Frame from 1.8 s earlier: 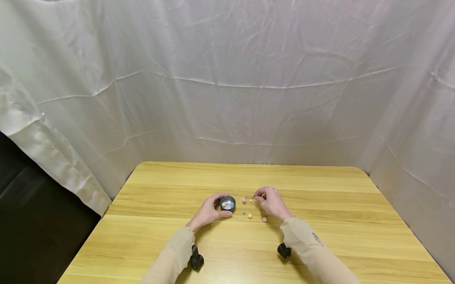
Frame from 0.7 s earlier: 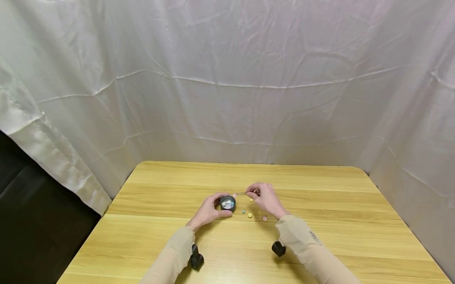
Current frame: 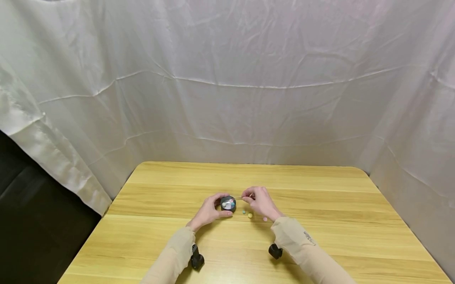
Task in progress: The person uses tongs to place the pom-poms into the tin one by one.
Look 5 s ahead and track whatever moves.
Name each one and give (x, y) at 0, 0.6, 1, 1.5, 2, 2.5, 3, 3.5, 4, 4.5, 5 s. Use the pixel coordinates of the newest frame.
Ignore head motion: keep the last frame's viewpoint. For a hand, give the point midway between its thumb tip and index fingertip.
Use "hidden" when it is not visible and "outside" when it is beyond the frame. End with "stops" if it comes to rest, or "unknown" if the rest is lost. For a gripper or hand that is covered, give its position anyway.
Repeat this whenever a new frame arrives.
small metal tongs: (240, 198) (243, 200) (249, 197) (261, 196) (260, 199) (260, 199) (258, 199) (255, 197) (254, 197) stops
small yellow pom-pom: (251, 200) (251, 200) (251, 200) (251, 200) (251, 200) (251, 201) (250, 200) (247, 199) (246, 198) (243, 198) (242, 196)
right hand: (243, 199) (247, 199) (252, 197) (264, 197) (262, 200) (262, 200) (261, 199) (258, 198) (256, 197) stops

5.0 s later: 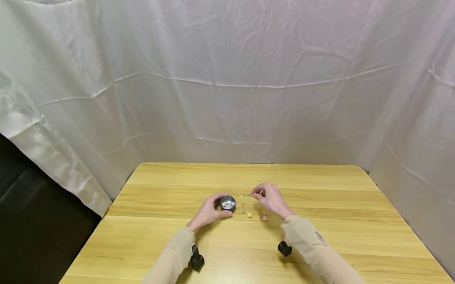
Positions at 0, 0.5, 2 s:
small yellow pom-pom: (241, 196) (238, 197) (232, 204)

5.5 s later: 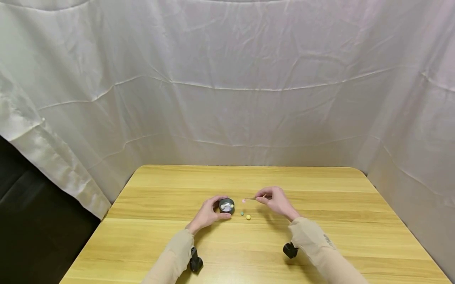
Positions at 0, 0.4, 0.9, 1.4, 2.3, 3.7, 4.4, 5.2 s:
small metal tongs: (253, 199) (249, 198) (244, 198) (240, 198) (240, 198) (259, 209) stops
pink pom-pom: (244, 201) (239, 200) (234, 200) (230, 201) hidden hidden hidden hidden
right hand: (258, 199) (253, 198) (248, 197) (244, 198) (244, 198) (263, 209) stops

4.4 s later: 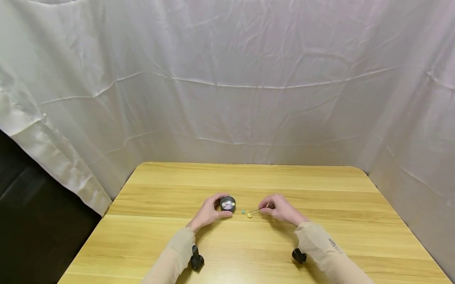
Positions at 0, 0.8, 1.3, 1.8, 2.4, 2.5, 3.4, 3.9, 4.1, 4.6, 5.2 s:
small metal tongs: (258, 210) (258, 208) (253, 199) (248, 199) (243, 199) (242, 199) (239, 200) (239, 200) (240, 201) (242, 201) (244, 201)
large yellow pom-pom: (250, 215) (250, 213) (244, 202) (239, 202) (234, 203) (233, 203) (231, 203) (231, 204) (232, 205) hidden hidden
right hand: (261, 210) (262, 207) (256, 200) (252, 198) (246, 199) (245, 199) (242, 199) (242, 200) (243, 200) stops

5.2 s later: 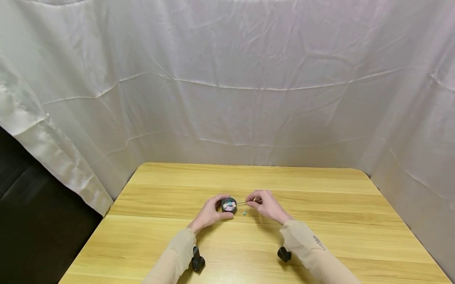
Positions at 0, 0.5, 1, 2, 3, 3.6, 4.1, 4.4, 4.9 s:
small metal tongs: (245, 203) (247, 204) (250, 204) (253, 206) (256, 209) (256, 211) (256, 212) stops
right hand: (248, 202) (250, 203) (253, 204) (256, 207) (260, 210) (260, 212) (261, 213) stops

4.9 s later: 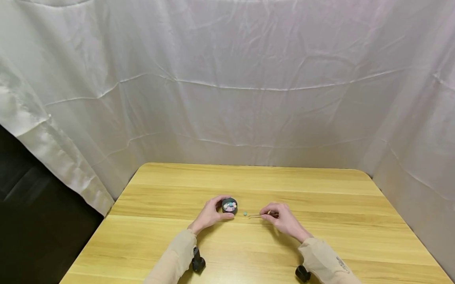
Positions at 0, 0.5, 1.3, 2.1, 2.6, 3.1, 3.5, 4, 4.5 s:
right hand: (262, 216) (265, 216) (264, 214) (264, 212) (263, 212) (261, 211) (257, 211) stops

